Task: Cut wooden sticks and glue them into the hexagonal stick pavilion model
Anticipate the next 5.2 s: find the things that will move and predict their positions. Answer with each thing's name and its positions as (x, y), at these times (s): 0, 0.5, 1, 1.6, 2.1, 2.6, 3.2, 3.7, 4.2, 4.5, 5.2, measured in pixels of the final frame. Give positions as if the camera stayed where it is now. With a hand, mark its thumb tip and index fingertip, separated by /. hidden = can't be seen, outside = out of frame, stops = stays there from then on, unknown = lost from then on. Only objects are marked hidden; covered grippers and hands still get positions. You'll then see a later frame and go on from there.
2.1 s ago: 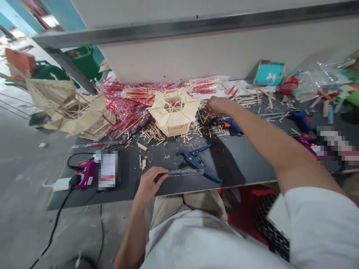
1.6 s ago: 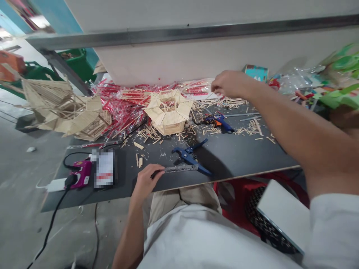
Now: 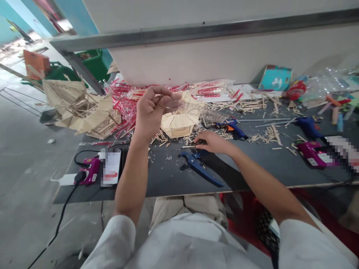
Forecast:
clear plastic ruler: (197, 105) (197, 101) (214, 106) (207, 103) (194, 110) (195, 110) (194, 110) (195, 110) (196, 109) (196, 109) (201, 116)
left hand: (171, 96)/(168, 95) (171, 96)/(168, 98) (197, 123)/(190, 115) (179, 127)/(178, 118) (173, 111)/(172, 111) (174, 112)/(174, 112) (174, 112)/(174, 113) (174, 111)/(174, 114) (175, 111)/(173, 115) (174, 111)/(173, 114) (174, 126)/(172, 110)
right hand: (196, 147)/(196, 143) (214, 124)/(215, 122) (231, 104)/(233, 103) (222, 104)/(222, 98) (209, 111)/(215, 108) (211, 113)/(215, 111) (210, 113)/(214, 111) (210, 114)/(214, 111) (210, 111)/(214, 110) (210, 113)/(214, 110) (220, 119)/(225, 115)

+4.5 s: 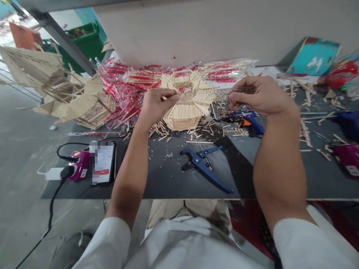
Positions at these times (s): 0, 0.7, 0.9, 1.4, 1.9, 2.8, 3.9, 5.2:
clear plastic ruler: (206, 95) (214, 104) (193, 129) (202, 146) (200, 149) (186, 176) (192, 173) (189, 173)
thin wooden stick: (200, 142) (200, 142) (200, 142) hidden hidden (192, 153) (191, 154) (190, 156)
left hand: (177, 98)/(176, 101) (176, 117)/(174, 96) (166, 106)/(172, 112) (168, 131)/(167, 134) (173, 137)/(171, 137) (189, 143)/(186, 145) stops
right hand: (225, 100)/(232, 97) (245, 109)/(251, 104) (219, 131)/(223, 127) (206, 146)/(208, 144) (204, 142)/(206, 142) (187, 144)/(190, 140) (184, 146)/(191, 144) (183, 148)/(189, 145)

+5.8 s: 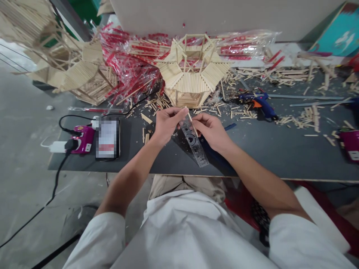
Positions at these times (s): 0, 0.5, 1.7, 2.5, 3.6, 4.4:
clear plastic ruler: (193, 140) (195, 140) (196, 141) (197, 142) (185, 148) (185, 149)
thin wooden stick: (191, 122) (190, 117) (191, 118) (192, 119) (192, 122) (202, 117)
left hand: (188, 109)/(186, 116) (190, 109)/(187, 116) (192, 111)/(188, 120) (193, 111)/(188, 121) (184, 121)/(189, 123) (188, 118)/(192, 117)
right hand: (190, 122)/(192, 124) (191, 122)/(196, 125) (192, 122)/(197, 128) (193, 122)/(199, 128) (192, 127)/(196, 128) (220, 117)/(218, 114)

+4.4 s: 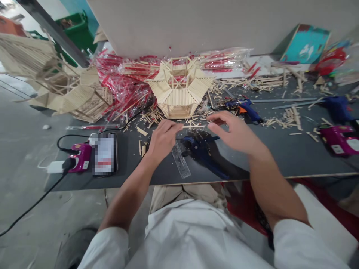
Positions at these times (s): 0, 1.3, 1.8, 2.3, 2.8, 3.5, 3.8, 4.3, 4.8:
blue hand cutter: (203, 153) (194, 136) (192, 135) (191, 134) (190, 134) (191, 135) (192, 140) (202, 151) (203, 150)
thin wooden stick: (192, 127) (183, 123) (183, 124) (182, 125) (182, 125) (183, 125) (169, 121) (178, 86) (186, 75)
left hand: (179, 129)/(184, 128) (182, 128)/(182, 126) (181, 128)/(182, 126) (181, 127)/(181, 125) (180, 127)/(181, 125) (180, 129)/(182, 127) (166, 122)/(167, 120) (175, 88)/(174, 88) (183, 79)/(180, 77)
right hand: (208, 125)/(206, 122) (199, 140)/(195, 146) (197, 144)/(190, 140) (196, 144)/(189, 140) (196, 144)/(192, 148) (197, 144)/(195, 153) (201, 151)/(204, 157) (203, 160)/(214, 141) (208, 77)/(207, 62)

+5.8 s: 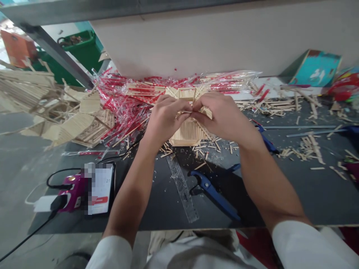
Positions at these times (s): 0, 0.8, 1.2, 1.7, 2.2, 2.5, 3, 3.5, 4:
left hand: (190, 112)/(189, 112) (189, 116)/(185, 112) (187, 113)/(186, 114) (187, 113)/(186, 114) (184, 112)/(183, 114) (186, 115)/(183, 114) (186, 115)/(182, 113) (187, 114)/(187, 112) (184, 116)/(183, 114)
right hand: (192, 114)/(193, 115) (192, 114)/(191, 117) (190, 114)/(190, 117) (195, 115)/(191, 115) (195, 113)/(189, 115) (196, 114)/(189, 115) (192, 113)/(188, 114) (194, 117)/(187, 112) (191, 115)/(185, 115)

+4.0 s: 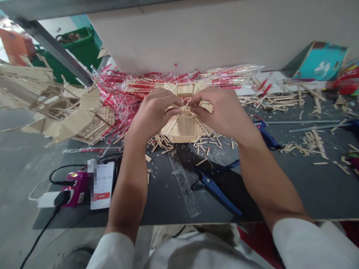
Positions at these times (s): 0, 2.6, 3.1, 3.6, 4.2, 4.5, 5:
thin wooden stick: (186, 108) (195, 104) (194, 104) (195, 102) (193, 105) stops
blue glue gun with orange trigger: (266, 134) hidden hidden (263, 59) (240, 68) (236, 72) (236, 71)
left hand: (185, 111)/(184, 109) (192, 104)/(191, 106) (191, 104)/(190, 106) (190, 101)/(193, 101) (194, 109)/(191, 106) (195, 108)/(193, 107) (195, 110)/(193, 109)

